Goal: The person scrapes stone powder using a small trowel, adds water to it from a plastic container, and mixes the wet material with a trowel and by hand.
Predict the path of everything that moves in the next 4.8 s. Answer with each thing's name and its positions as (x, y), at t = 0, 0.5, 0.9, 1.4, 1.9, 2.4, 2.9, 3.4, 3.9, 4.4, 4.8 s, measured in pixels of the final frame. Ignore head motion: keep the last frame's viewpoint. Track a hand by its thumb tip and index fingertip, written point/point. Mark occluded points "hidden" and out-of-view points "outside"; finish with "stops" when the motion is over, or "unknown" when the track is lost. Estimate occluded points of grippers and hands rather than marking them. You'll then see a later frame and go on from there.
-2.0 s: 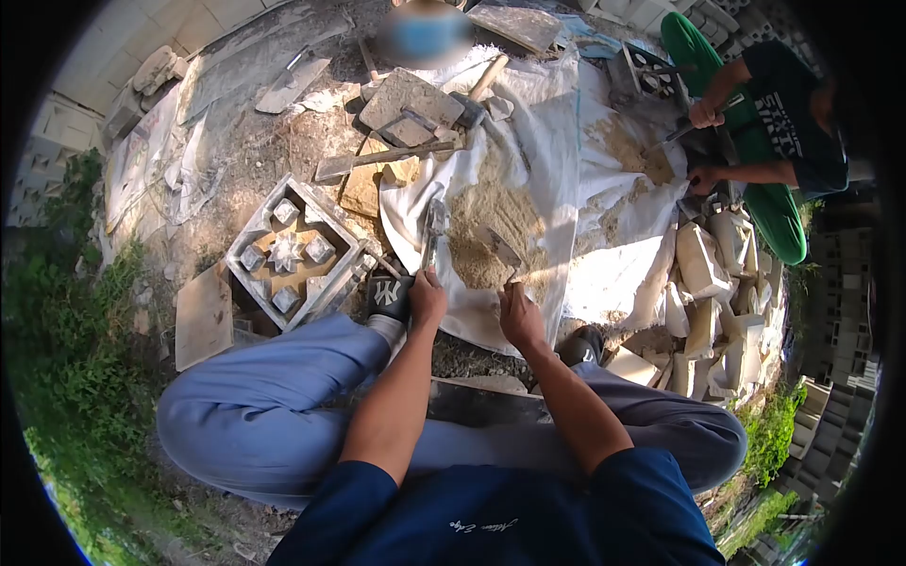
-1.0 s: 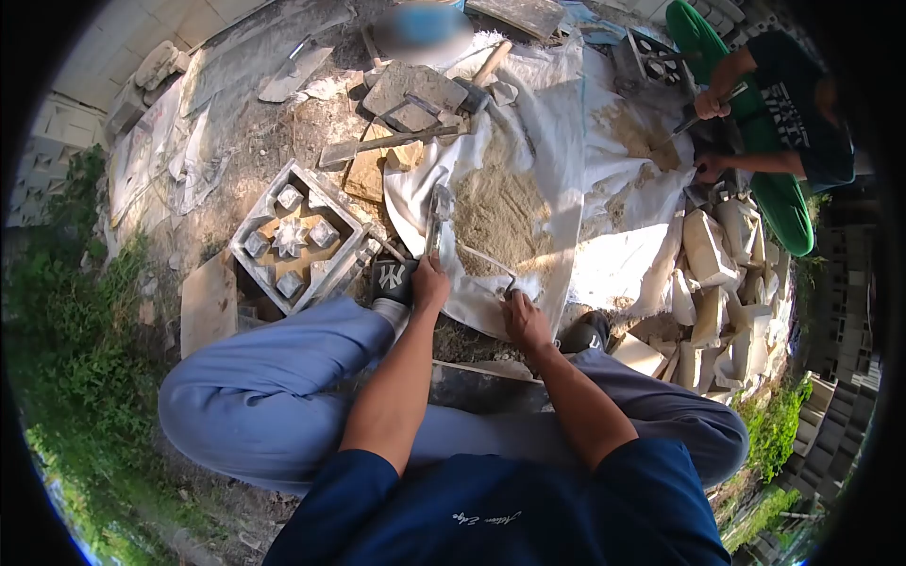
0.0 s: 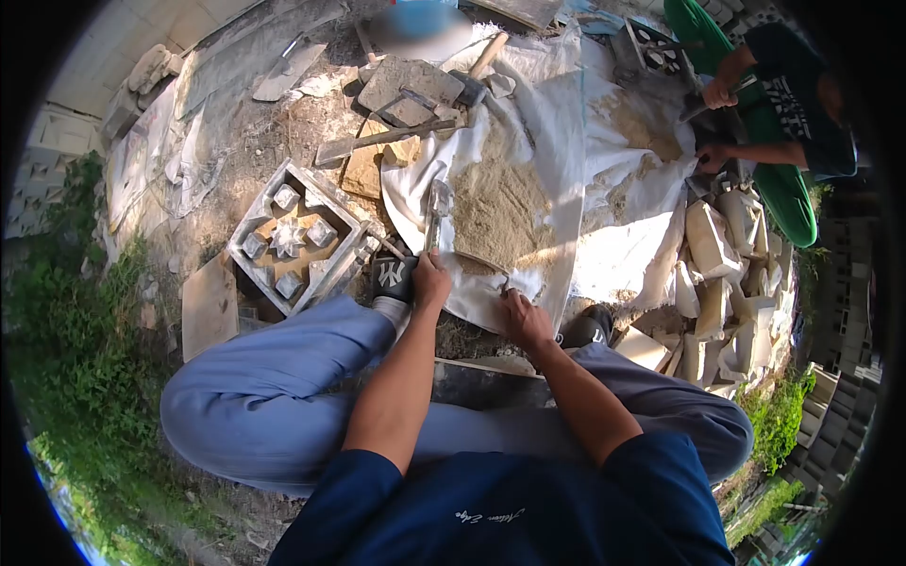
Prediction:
wide trowel with wooden handle: (488, 270) (493, 267) (496, 263) (496, 260) (497, 259) (490, 270) (489, 271) (488, 279) (488, 276) (488, 270) (496, 251)

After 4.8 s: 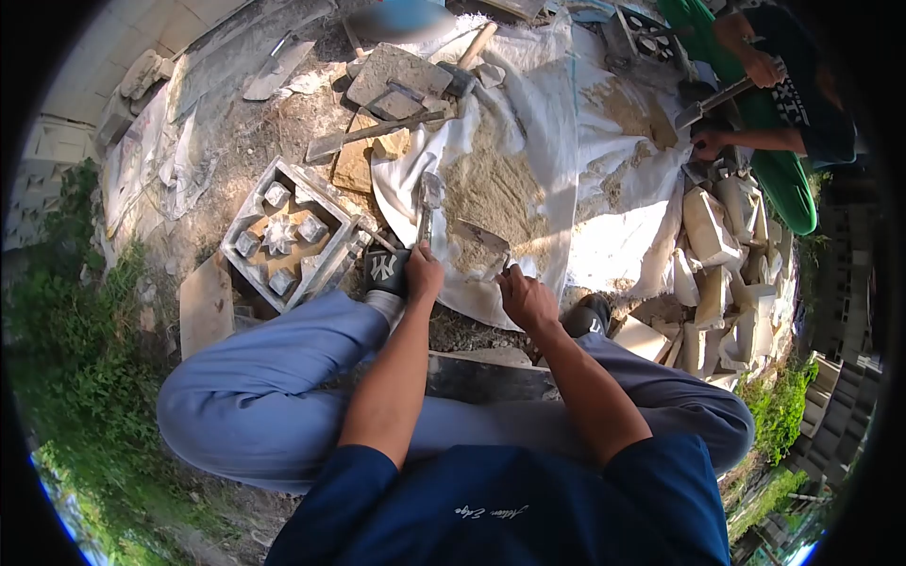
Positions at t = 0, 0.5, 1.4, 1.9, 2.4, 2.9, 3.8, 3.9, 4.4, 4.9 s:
wide trowel with wooden handle: (488, 242) (521, 225) (502, 233) (507, 242) stops
small trowel with green handle: (430, 204) (429, 202) (445, 223) (493, 227) (497, 235) (490, 225) (488, 218) (491, 218) (495, 221) (503, 222)
left hand: (425, 239)/(427, 246) (425, 234)/(429, 245) (435, 262)/(430, 273) (467, 255)/(451, 256) (470, 257)/(455, 257) (467, 241)/(449, 260) (466, 233)/(447, 246) (468, 233)/(449, 246) (477, 234)/(457, 245) (482, 234)/(460, 242)
right hand: (501, 280)/(513, 280) (524, 258)/(532, 264) (512, 250)/(511, 278) (522, 243)/(518, 272) stops

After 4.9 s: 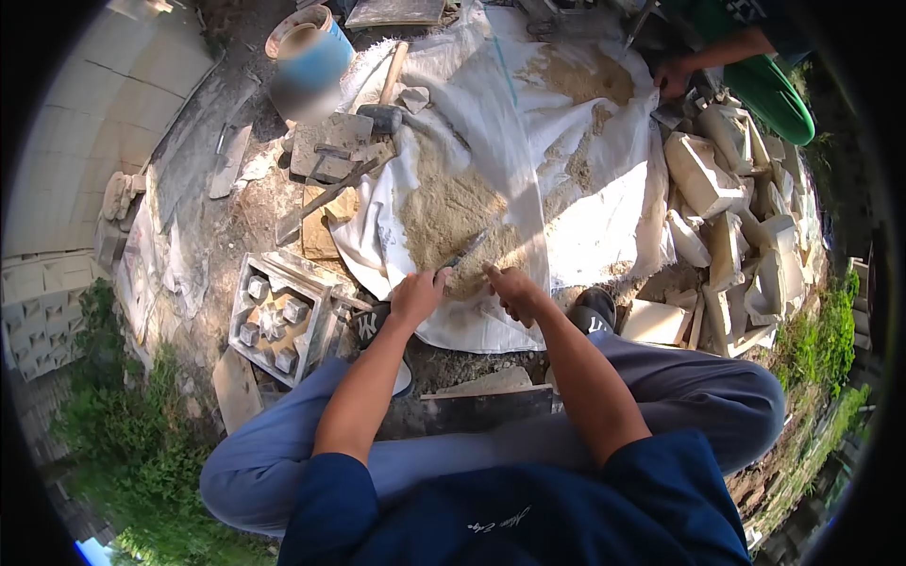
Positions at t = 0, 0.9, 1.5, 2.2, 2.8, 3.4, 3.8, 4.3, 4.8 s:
small trowel with green handle: (466, 249) (454, 248) (440, 227) (455, 238) (459, 241) (460, 246) (440, 247) (440, 240) (456, 251)
left hand: (447, 270)/(431, 281) (439, 272)/(427, 283) (426, 255)/(416, 266) (446, 266)/(434, 280) (450, 273)/(439, 283) (447, 275)/(440, 289) (437, 279)/(437, 292) (434, 273)/(431, 286) (446, 285)/(441, 300)

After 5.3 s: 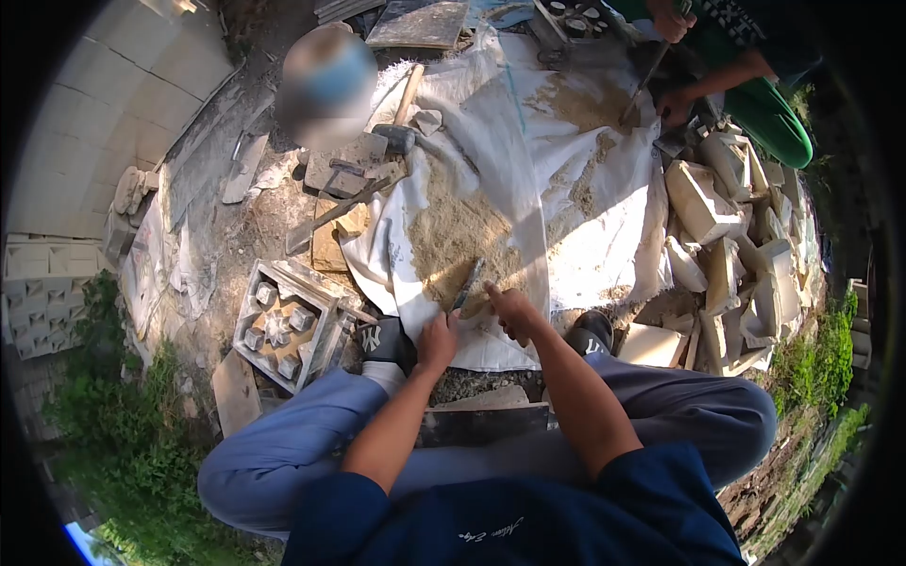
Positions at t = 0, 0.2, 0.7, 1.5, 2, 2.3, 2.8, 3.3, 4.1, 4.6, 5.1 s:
wide trowel with wooden handle: (481, 290) (481, 291) (483, 266) (481, 234) (467, 276) (496, 266) (463, 308) (499, 242) (481, 230) (457, 202) (498, 221)
small trowel with green handle: (469, 283) (469, 281) (465, 269) (406, 252) (427, 266) (409, 269) (401, 272) (402, 272) (419, 273) (414, 270) (409, 273)
left hand: (455, 309)/(447, 321) (461, 311)/(452, 320) (451, 298)/(443, 313) (409, 278)/(407, 286) (427, 292)/(427, 301) (410, 291)/(412, 299) (399, 294)/(407, 304) (401, 296)/(407, 306) (418, 302)/(422, 309) stops
right hand: (488, 280)/(493, 314) (487, 284)/(494, 317) (486, 281)/(503, 293) (485, 268)/(494, 274) (457, 286)/(461, 298) (491, 288)/(497, 295) (488, 331)/(501, 330) (509, 272)/(520, 275) (491, 258)/(500, 261) (472, 219)/(478, 215) (503, 248)/(509, 248)

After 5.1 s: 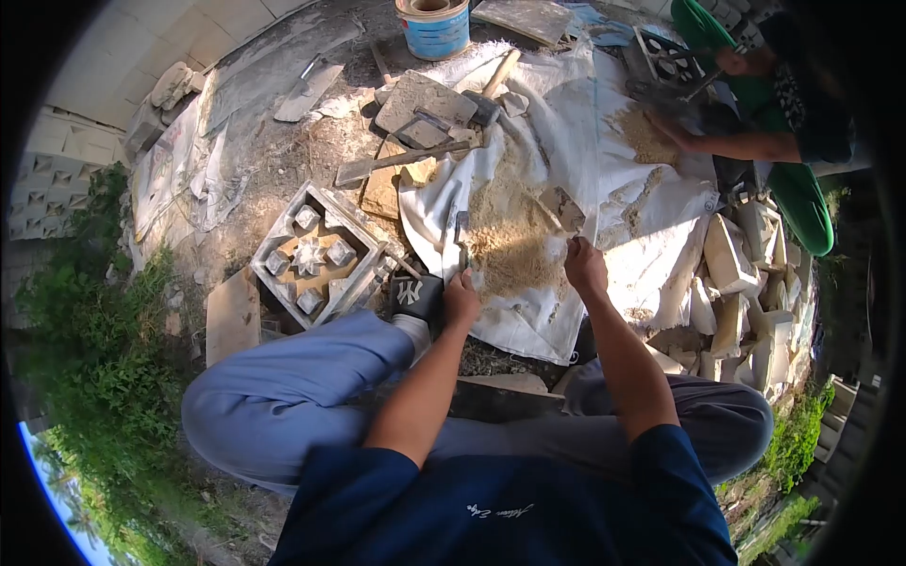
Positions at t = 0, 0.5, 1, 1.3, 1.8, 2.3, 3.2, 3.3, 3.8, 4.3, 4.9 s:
wide trowel with wooden handle: (565, 215) (526, 257) (554, 236) (526, 254) (539, 234) (542, 217) (549, 255) (551, 252) (566, 232) stops
small trowel with green handle: (463, 239) (478, 242) (473, 243) (489, 243) (478, 235) (469, 215) (488, 249) (489, 245) (482, 231) (487, 238) (487, 238)
left hand: (467, 266)/(468, 278) (479, 266)/(472, 275) (469, 272)/(464, 280) (486, 272)/(484, 285) (474, 264)/(468, 274) (463, 242)/(459, 250) (485, 276)/(477, 286) (484, 275)/(476, 284) (473, 255)/(466, 249) (455, 217)/(449, 215) (461, 215)/(450, 217)
right hand: (564, 241)/(567, 243) (520, 272)/(518, 285) (547, 262)/(553, 269) (512, 269)/(507, 284) (543, 266)/(551, 265) (539, 244)/(545, 250) (532, 277)/(530, 288) (539, 275)/(539, 282) (580, 249)/(585, 243) (562, 106)/(559, 99) (434, 12)/(434, 12)

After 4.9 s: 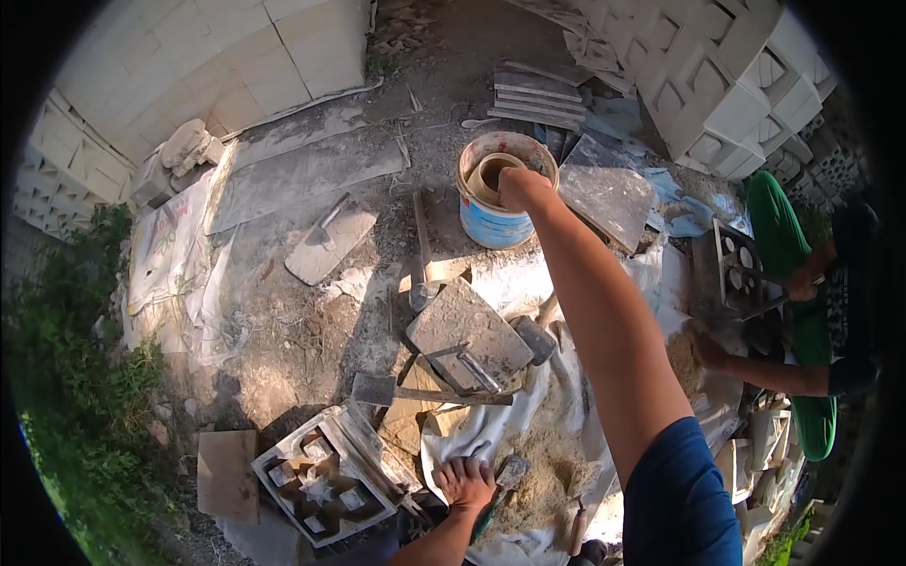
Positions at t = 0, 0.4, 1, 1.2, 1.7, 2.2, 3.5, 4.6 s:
translucent plastic water container: (497, 175) (512, 162) (516, 134) (516, 131) (527, 119) (534, 113) (548, 70) (553, 59)
right hand: (509, 195)/(508, 191) (520, 181)/(520, 169) (524, 154)/(533, 146) (525, 150)/(534, 142) (534, 142)/(543, 136) (538, 136)/(544, 128) (553, 107)/(559, 87) (560, 103)/(568, 84)

